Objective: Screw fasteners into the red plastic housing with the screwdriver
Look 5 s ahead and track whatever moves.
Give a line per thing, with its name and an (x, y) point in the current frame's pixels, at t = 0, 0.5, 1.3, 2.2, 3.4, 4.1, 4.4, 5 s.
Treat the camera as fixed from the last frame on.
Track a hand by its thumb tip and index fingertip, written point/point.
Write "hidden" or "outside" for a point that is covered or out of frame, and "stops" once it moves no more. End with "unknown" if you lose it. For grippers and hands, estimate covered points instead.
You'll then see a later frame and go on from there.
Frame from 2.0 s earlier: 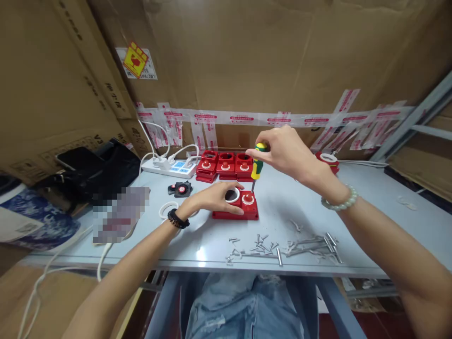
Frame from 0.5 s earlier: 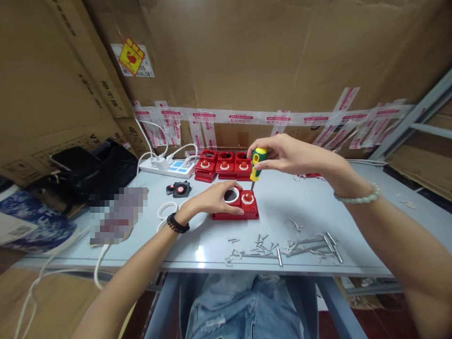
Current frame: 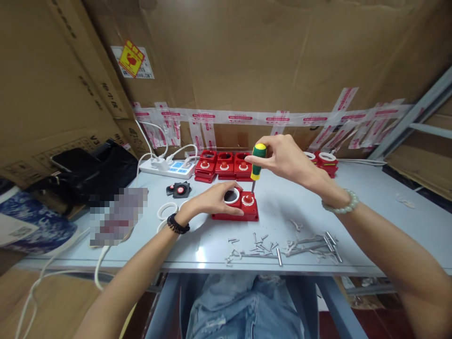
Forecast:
green and yellow screwdriver: (257, 166) (273, 189) (272, 187) (272, 173) (257, 196) (260, 177) stops
small silver screw: (255, 237) (255, 237) (255, 224) (254, 208) hidden hidden hidden hidden
left hand: (244, 215)/(243, 193) (243, 214)/(243, 192) (243, 214)/(243, 192) (243, 214)/(244, 192) (245, 214)/(243, 194) (244, 215)/(243, 193) (262, 201)/(257, 177) (267, 186)/(256, 180)
right hand: (247, 158)/(258, 160) (269, 177)/(272, 177) (268, 176)/(270, 175) (265, 162)/(270, 162) (246, 211)/(245, 198) (253, 158)/(265, 167) (244, 157)/(257, 167) (246, 166)/(261, 161)

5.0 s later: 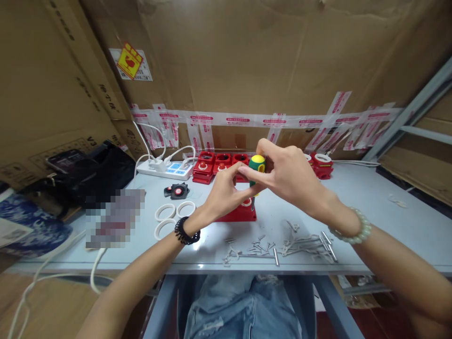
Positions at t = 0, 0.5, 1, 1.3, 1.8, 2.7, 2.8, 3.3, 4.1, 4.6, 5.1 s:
left hand: (263, 186)/(252, 180) (264, 188)/(253, 188) (261, 188)/(253, 187) (261, 190)/(258, 187) (259, 186)/(256, 185) (260, 187)/(252, 186) (256, 187)/(255, 188) (257, 187)/(257, 186) (262, 188)/(255, 186) (242, 220)/(247, 189) (240, 217)/(245, 193)
right hand: (242, 167)/(257, 162) (242, 169)/(254, 169) (244, 172)/(254, 167) (249, 170)/(247, 160) (250, 168)/(246, 160) (247, 171)/(251, 166) (252, 174)/(246, 161) (252, 173)/(248, 164) (246, 171)/(257, 164) (250, 177)/(256, 165) (244, 161)/(257, 166)

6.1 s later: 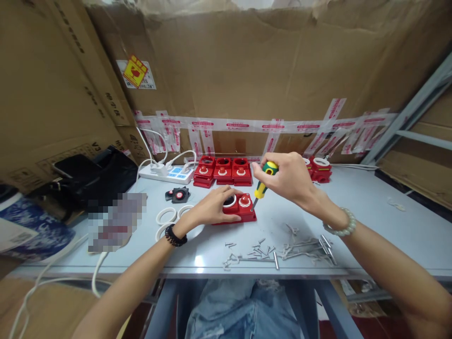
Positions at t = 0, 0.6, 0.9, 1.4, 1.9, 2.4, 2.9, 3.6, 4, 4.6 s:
green and yellow screwdriver: (263, 183) (322, 190) (327, 201) (342, 200) (324, 213) (317, 206) (374, 164) (349, 155) (291, 201) (288, 203)
red plastic housing with white ring: (234, 208) (227, 211) (230, 215) (239, 206) stops
metal pin with chain: hidden hidden hidden hidden hidden hidden (317, 204) (284, 176) (284, 192) (284, 214)
left hand: (241, 219)/(245, 196) (226, 212)/(235, 195) (222, 222)/(235, 205) (247, 205)/(239, 189) (250, 210)/(244, 191) (248, 210)/(244, 192) (247, 209)/(245, 193) (245, 218)/(251, 191) (263, 197)/(267, 185) (266, 203)/(265, 199)
right hand: (254, 166)/(264, 176) (319, 169)/(325, 178) (323, 183)/(329, 189) (336, 186)/(348, 191) (308, 214)/(307, 217) (305, 210)/(305, 214) (339, 148)/(341, 153) (312, 140)/(313, 140) (265, 196)/(264, 190) (265, 196)/(257, 186)

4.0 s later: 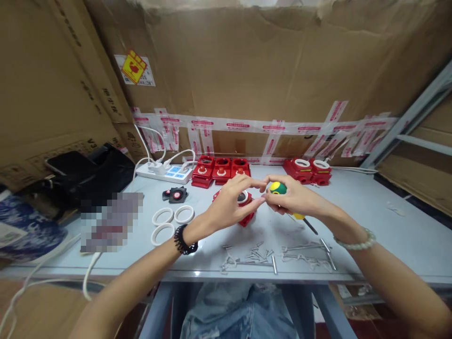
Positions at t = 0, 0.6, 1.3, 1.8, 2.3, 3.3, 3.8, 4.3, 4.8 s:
green and yellow screwdriver: (291, 204) (287, 207) (282, 204) (286, 202) (282, 204) (279, 206) (282, 206) stops
metal pin with chain: (283, 195) (283, 217) (279, 220) (282, 222) (281, 222) (277, 228) stops
left hand: (262, 200)/(266, 188) (265, 206)/(264, 201) (258, 195)/(259, 194) (257, 203)/(256, 202) (254, 202)/(258, 201) (252, 202)/(255, 195) (255, 203)/(256, 203) (255, 198)/(255, 200) (257, 199)/(255, 203)
right hand: (264, 198)/(263, 193) (263, 199)/(256, 188) (256, 200)/(252, 197) (260, 202)/(257, 199) (257, 204)/(257, 201) (260, 203)/(256, 207) (255, 202)/(256, 207) (256, 202)/(252, 197) (255, 201)/(259, 205)

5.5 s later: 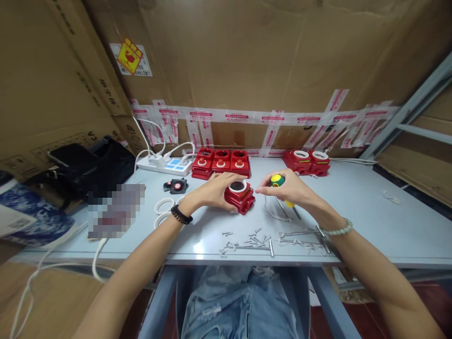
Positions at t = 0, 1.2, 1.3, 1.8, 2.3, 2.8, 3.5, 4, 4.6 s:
green and yellow screwdriver: (283, 191) (276, 186) (276, 186) (275, 188) (274, 185) (280, 184) (276, 185) (283, 180) (277, 186)
red plastic housing with white ring: (237, 195) (234, 177) (234, 177) (233, 176) (235, 177) (234, 174) (237, 179) stops
left hand: (237, 211)/(247, 180) (241, 193)/(231, 166) (241, 193)/(231, 166) (243, 193)/(231, 166) (245, 193)/(234, 167) (246, 192)/(231, 166) (245, 194)/(235, 168) (248, 190)/(233, 163) (249, 193)/(235, 167)
right hand: (258, 192)/(261, 192) (258, 186)/(256, 186) (257, 186)/(256, 186) (257, 185)/(256, 186) (256, 184)/(260, 189) (260, 185)/(257, 184) (258, 186)/(259, 189) (263, 179)/(262, 180) (262, 185)/(259, 187)

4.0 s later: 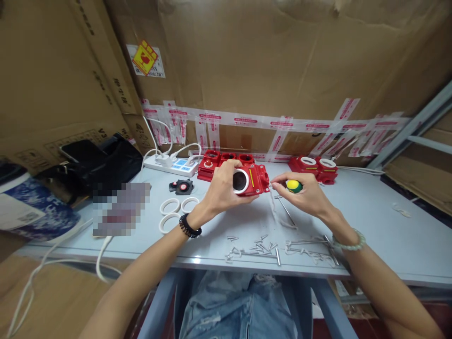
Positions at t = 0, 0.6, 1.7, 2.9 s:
green and yellow screwdriver: (294, 187) (287, 193) (344, 179) (315, 171)
right hand: (273, 185)/(271, 186) (272, 191)/(268, 193) (392, 156)/(383, 168) (328, 155)/(333, 148)

